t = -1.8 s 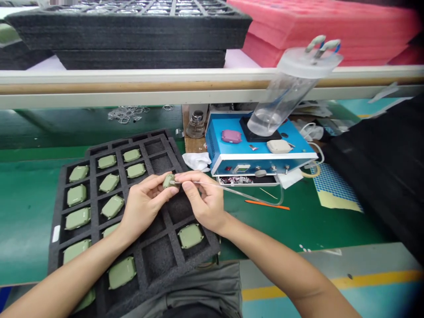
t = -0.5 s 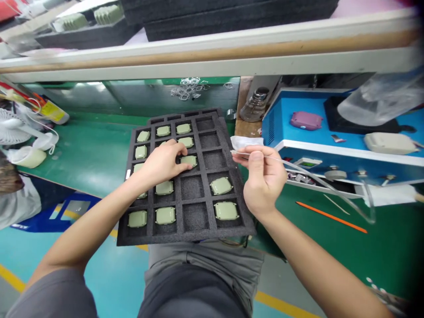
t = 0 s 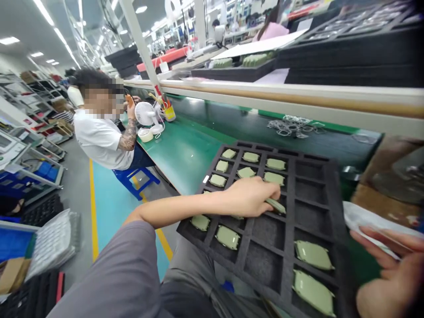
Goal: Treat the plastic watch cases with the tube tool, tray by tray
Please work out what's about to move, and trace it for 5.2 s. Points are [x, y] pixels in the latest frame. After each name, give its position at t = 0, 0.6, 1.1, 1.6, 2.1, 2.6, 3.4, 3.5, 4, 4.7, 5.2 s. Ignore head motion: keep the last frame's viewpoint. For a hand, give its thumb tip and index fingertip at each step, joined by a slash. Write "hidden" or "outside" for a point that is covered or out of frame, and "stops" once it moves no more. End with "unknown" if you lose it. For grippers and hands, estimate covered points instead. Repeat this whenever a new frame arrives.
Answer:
green plastic watch case: [276, 205] [349, 211] [367, 207] [364, 206] [367, 206] [384, 209] [390, 209] [389, 208] [388, 208] [342, 206] [339, 208]
green plastic watch case: [274, 178] [274, 178] [274, 178] [274, 178] [274, 178] [274, 178] [274, 178] [274, 178] [274, 178] [274, 178] [280, 171]
left hand: [274, 208]/[275, 201] [347, 225]/[344, 205] [361, 223]/[355, 204] [362, 224]/[356, 205] [355, 221]/[355, 205] [360, 216]/[350, 199] [370, 218]/[352, 198] [367, 217]/[350, 198] [366, 217]/[349, 198] [331, 203]/[351, 215] [278, 176]/[273, 166]

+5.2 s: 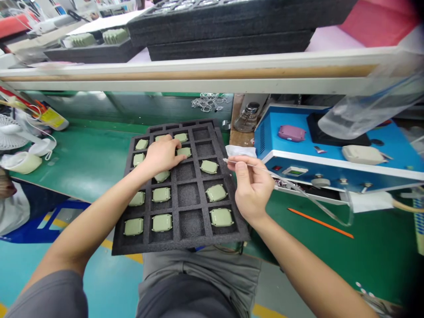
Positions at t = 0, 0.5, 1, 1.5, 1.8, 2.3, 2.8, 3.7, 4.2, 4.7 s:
clear flexible tube tool: [297, 188] [291, 190] [279, 186] [275, 184] [274, 184] [282, 183] [284, 184] stops
green plastic watch case: [184, 152] [194, 148] [215, 163] stops
left hand: [184, 157]/[179, 150] [193, 153]/[201, 144] [222, 172]/[216, 160] [222, 174]/[216, 161] [222, 174]/[217, 160] [220, 170]/[217, 157] stops
right hand: [239, 163]/[232, 161] [241, 167]/[235, 162] [234, 169]/[229, 165] [234, 168]/[227, 164] [232, 168]/[227, 164] [233, 165]/[226, 163] stops

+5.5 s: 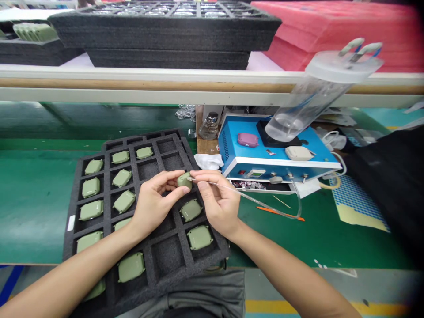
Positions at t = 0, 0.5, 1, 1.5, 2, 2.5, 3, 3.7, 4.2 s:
clear flexible tube tool: [253, 200] [253, 200] [254, 199] [262, 233] [254, 247] [244, 266] [247, 261] [252, 251] [252, 251]
green plastic watch case: [185, 181] [185, 181] [185, 181] [183, 184] [176, 186] [152, 194] [154, 200] [162, 182] [168, 170]
small silvery tab: hidden hidden hidden hidden hidden hidden [172, 192] [167, 214] [167, 214]
left hand: [190, 188]/[186, 174] [190, 188]/[186, 174] [190, 189]/[186, 174] [185, 184]/[186, 171] [174, 187]/[181, 173] [148, 197]/[158, 183] [147, 208]/[151, 196] [188, 190]/[188, 181] [188, 174]/[184, 173]
right hand: [202, 183]/[194, 182] [201, 183]/[194, 182] [202, 182]/[194, 181] [192, 186]/[189, 182] [183, 188]/[181, 186] [158, 199]/[159, 197] [163, 201]/[166, 201] [198, 188]/[195, 189] [192, 183]/[188, 186]

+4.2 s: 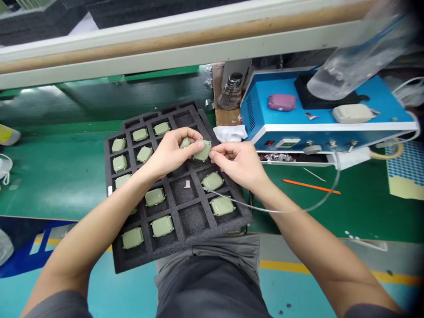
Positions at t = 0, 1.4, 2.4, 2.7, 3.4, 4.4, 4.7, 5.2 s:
clear flexible tube tool: [278, 211] [278, 211] [278, 211] [278, 211] [313, 251] [268, 152] [267, 151] [272, 148]
green plastic watch case: [203, 150] [200, 152] hidden hidden [202, 161] stops
green plastic watch case: [185, 142] hidden [205, 149] [206, 150] [194, 141] [205, 139] stops
left hand: [207, 145]/[202, 144] [200, 141]/[206, 140] [212, 146]/[215, 136] [212, 149]/[212, 140] [210, 144]/[202, 130] [213, 149]/[208, 130] stops
right hand: [211, 155]/[207, 158] [222, 151]/[220, 154] [209, 154]/[214, 153] [205, 152]/[218, 147] [339, 247]/[310, 242] [234, 141]/[225, 139] stops

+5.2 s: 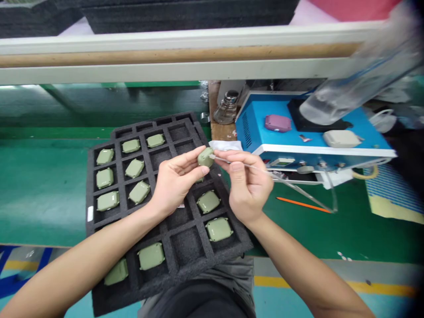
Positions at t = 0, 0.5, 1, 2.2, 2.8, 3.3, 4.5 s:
clear flexible tube tool: [282, 179] [297, 179] [299, 179] [300, 180] [300, 180] [298, 180] [311, 188]
green plastic watch case: [206, 157] [204, 155] [205, 155] [204, 156] [205, 156] [204, 156] [183, 163]
left hand: [213, 170]/[207, 148] [212, 165]/[204, 145] [213, 165]/[203, 144] [212, 166]/[203, 145] [213, 166]/[203, 146] [212, 165]/[203, 146] [181, 153]/[205, 148]
right hand: [234, 163]/[226, 160] [234, 160]/[224, 157] [233, 159]/[223, 156] [232, 159]/[224, 156] [232, 159]/[224, 156] [232, 160]/[223, 157] [242, 168]/[232, 167]

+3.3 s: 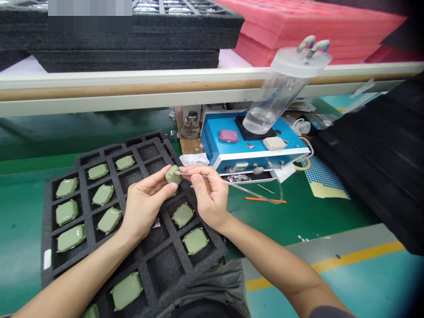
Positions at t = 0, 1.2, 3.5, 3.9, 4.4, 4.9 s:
clear flexible tube tool: [240, 187] [247, 189] hidden [310, 130] [257, 223] [247, 233]
green plastic watch case: [174, 175] [153, 185] hidden hidden hidden hidden
small silvery tab: [157, 223] [157, 223] [157, 223] [157, 223] [157, 223] [178, 208]
left hand: [181, 183]/[173, 166] [149, 176]/[173, 168] unknown
right hand: [195, 176]/[188, 174] [204, 183]/[196, 182] unknown

